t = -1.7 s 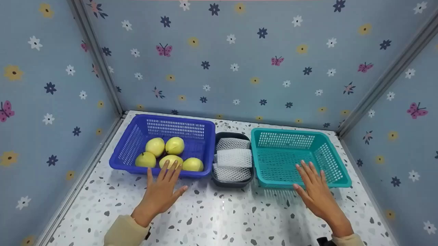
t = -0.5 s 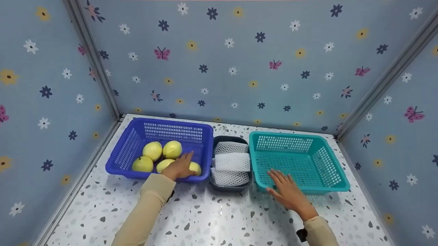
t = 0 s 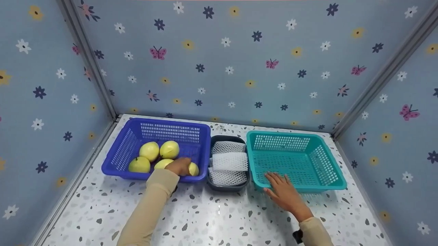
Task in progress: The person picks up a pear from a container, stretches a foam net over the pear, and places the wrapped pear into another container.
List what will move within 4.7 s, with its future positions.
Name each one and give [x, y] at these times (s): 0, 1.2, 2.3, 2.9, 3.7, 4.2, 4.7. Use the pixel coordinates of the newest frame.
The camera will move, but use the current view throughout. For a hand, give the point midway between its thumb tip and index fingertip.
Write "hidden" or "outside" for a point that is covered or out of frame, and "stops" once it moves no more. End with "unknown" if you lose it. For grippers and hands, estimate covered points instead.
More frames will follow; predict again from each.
yellow pear: [191, 169] [188, 163] [213, 180] [223, 192] [228, 198] [236, 193] [235, 197]
left hand: [187, 166] [184, 159] [208, 173] [217, 190] [225, 201] [227, 190] [228, 191]
right hand: [259, 178] [260, 184] [248, 175] [225, 175] [224, 189] [233, 186] [231, 191]

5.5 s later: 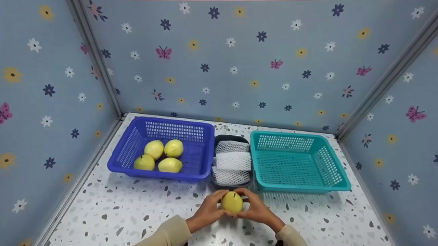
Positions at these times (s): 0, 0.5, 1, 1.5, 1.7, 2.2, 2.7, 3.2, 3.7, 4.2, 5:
white foam net: [233, 161] [233, 161] [233, 161] [233, 161] [233, 161] [231, 161] [230, 157] [234, 149] [238, 155] [239, 168] [237, 180]
right hand: [228, 199] [226, 202] [228, 201] [235, 171] [232, 162] [228, 160] [231, 154] [237, 146] [238, 152] [239, 165] [237, 178]

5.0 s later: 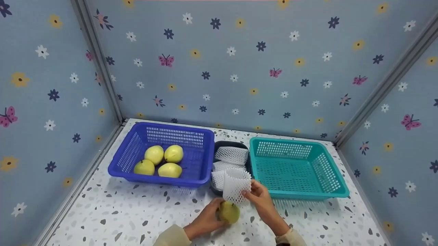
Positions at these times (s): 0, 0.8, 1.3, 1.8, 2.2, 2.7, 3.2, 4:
white foam net: [237, 186] [243, 179] [239, 180] [239, 184] [238, 189] [231, 193] [236, 198] [229, 211]
left hand: [223, 209] [226, 189] [225, 182] [222, 182] [225, 185] [227, 189] [220, 183] [216, 196]
right hand: [237, 183] [243, 175] [237, 179] [244, 178] [238, 180] [238, 183] [240, 186] [233, 197]

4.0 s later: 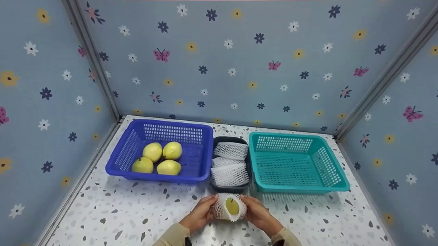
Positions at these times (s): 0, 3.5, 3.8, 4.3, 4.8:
yellow pear: [230, 208] [234, 201] [237, 197] [254, 174] [274, 150]
white foam net: [229, 207] [233, 199] [236, 195] [254, 172] [272, 148]
right hand: [233, 193] [228, 196] [231, 192] [247, 171] [269, 147]

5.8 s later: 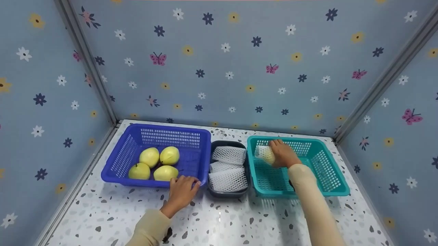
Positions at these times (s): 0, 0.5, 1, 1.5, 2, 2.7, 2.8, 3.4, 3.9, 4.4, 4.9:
left hand: [195, 179] [195, 179] [195, 179] [195, 179] [195, 179] [195, 179] [195, 179] [186, 171] [172, 168] [165, 169] [168, 168]
right hand: [265, 152] [262, 155] [261, 158] [265, 155] [261, 161] [255, 187] stops

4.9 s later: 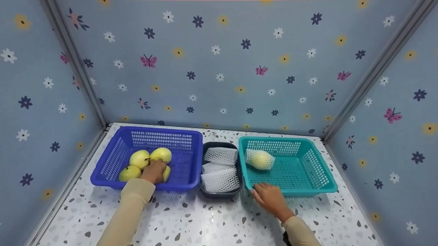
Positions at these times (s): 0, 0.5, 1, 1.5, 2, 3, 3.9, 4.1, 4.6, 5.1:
yellow pear: [162, 173] [167, 167] [176, 165] [192, 173] [212, 186] [222, 202] [221, 213] stops
left hand: [159, 170] [165, 164] [175, 160] [192, 168] [211, 181] [222, 198] [219, 210] [218, 211] [216, 212] [216, 213]
right hand: [247, 188] [247, 187] [248, 188] [246, 182] [227, 181] [216, 195] [215, 207] [216, 208] [218, 192] [214, 176]

